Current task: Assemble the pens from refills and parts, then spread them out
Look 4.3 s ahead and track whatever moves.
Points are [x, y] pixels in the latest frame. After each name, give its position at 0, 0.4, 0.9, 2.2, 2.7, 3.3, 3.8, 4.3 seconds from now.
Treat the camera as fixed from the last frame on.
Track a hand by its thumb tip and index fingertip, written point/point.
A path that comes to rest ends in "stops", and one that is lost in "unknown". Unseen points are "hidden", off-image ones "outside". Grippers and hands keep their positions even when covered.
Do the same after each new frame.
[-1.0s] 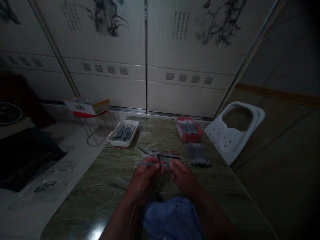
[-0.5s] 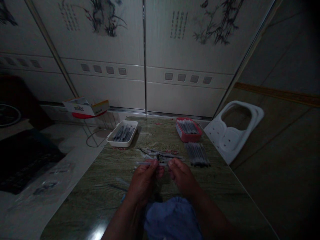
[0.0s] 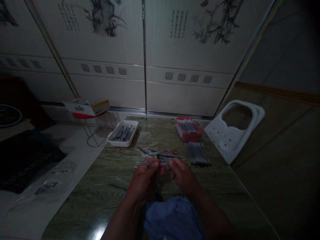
translucent grey pen: [155, 163] [156, 164] [157, 163] [175, 154] stops
left hand: [160, 162]/[159, 162] [160, 162]/[161, 162] [157, 159]/[158, 164] [141, 160]/[142, 157] [155, 169]/[155, 162] [152, 167]/[151, 163] [153, 167]/[153, 168] [151, 159]/[150, 159]
right hand: [170, 160]/[170, 170] [171, 160]/[172, 171] [169, 159]/[169, 169] [188, 153]/[187, 158] [188, 153]/[187, 159] [187, 153]/[186, 158] [186, 153]/[185, 159] [186, 154]/[186, 161]

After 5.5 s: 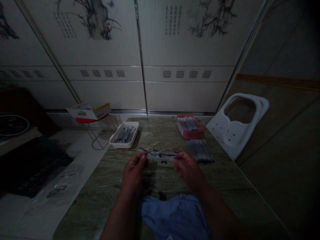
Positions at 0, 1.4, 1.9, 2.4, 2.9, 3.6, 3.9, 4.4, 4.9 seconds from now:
translucent grey pen: [163, 156] [161, 164] [162, 164] [161, 165] [201, 156] [211, 151] [211, 151] hidden hidden
left hand: [146, 156]/[147, 154] [151, 157]/[150, 151] [152, 156]/[151, 153] [151, 155]/[147, 149] [149, 154]/[146, 151] [149, 155]/[146, 152] [151, 163]/[148, 156] [141, 177]/[138, 168] [111, 206]/[109, 200]
right hand: [175, 161]/[175, 162] [166, 168]/[164, 169] [167, 168]/[165, 170] [167, 173]/[168, 177] [208, 153]/[207, 155] [216, 152]/[214, 153] [206, 174]/[209, 184] [206, 184]/[207, 193] [203, 184]/[206, 194]

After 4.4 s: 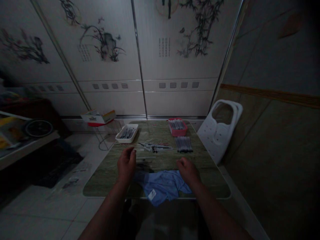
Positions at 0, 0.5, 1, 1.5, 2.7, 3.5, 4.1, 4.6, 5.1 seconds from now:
left hand: [136, 151]/[135, 148] [119, 169]/[118, 168] [135, 160]/[135, 159] [146, 150]/[148, 148] [160, 147]/[161, 148] [164, 149]/[164, 150] [166, 152]/[166, 152] [156, 149]/[157, 149] [156, 150]/[157, 150]
right hand: [178, 160]/[179, 167] [178, 161]/[179, 168] [174, 150]/[174, 155] [177, 147]/[176, 153] [181, 143]/[181, 150] [180, 144]/[179, 144] [190, 143]/[191, 144] [189, 143]/[190, 144] [187, 143]/[188, 144]

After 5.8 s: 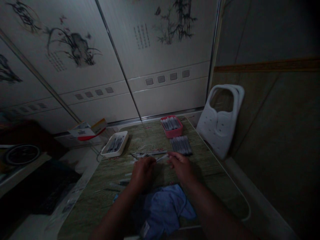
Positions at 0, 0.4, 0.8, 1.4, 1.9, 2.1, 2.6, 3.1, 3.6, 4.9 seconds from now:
translucent grey pen barrel: [159, 159] [161, 159] [169, 161] [166, 165] [162, 162] [159, 165] [155, 167] stops
left hand: [154, 164]/[156, 162] [156, 164]/[157, 164] [144, 164]/[145, 161] [147, 166]/[146, 167] [147, 162]/[147, 162] [142, 160]/[142, 158] [145, 164]/[144, 161] [147, 164]/[146, 161] stops
right hand: [171, 156]/[168, 153] [168, 156]/[165, 155] [169, 155]/[167, 158] [164, 159]/[162, 160] [162, 162]/[159, 160] [159, 168]/[154, 163] [157, 169]/[153, 165] [157, 168]/[154, 164] [157, 168]/[154, 166] [157, 168]/[156, 170]

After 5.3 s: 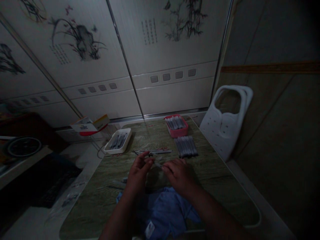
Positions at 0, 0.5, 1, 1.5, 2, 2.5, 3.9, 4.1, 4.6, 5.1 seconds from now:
translucent grey pen barrel: [162, 167] [162, 167] [161, 168] [161, 169] [161, 168] [160, 169] [162, 174] [170, 167] [172, 162] [173, 162]
left hand: [153, 161]/[149, 154] [152, 160]/[152, 160] [152, 160]/[151, 165] [150, 161]/[153, 164] [151, 162]/[153, 163] [151, 162]/[153, 164] [151, 162]/[153, 162] [137, 157]/[139, 157] [143, 165]/[146, 162] [146, 165]/[147, 163]
right hand: [163, 168]/[163, 171] [164, 168]/[162, 170] [163, 168]/[162, 170] [163, 169]/[163, 173] [163, 171]/[161, 173] [162, 171]/[161, 177] [160, 173]/[162, 179] [166, 161]/[168, 167] [173, 156]/[174, 159] [174, 156]/[174, 160]

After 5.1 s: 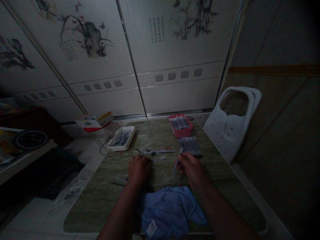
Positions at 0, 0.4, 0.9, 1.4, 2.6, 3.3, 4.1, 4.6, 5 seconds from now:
translucent grey pen barrel: [178, 161] [178, 160] [178, 155] [177, 155] [180, 156] [181, 157] [177, 156] [175, 156] [172, 160]
left hand: [149, 163]/[150, 162] [152, 162]/[151, 161] [161, 162]/[161, 158] [160, 162]/[158, 158] [149, 162]/[150, 156] [158, 164]/[159, 164] [159, 159]/[158, 156] stops
right hand: [178, 155]/[179, 159] [179, 154]/[179, 159] [183, 153]/[184, 154] [182, 154]/[183, 154] [183, 154]/[184, 155] [184, 153]/[183, 155] [182, 154]/[183, 154] [180, 155]/[182, 155] [182, 154]/[178, 158]

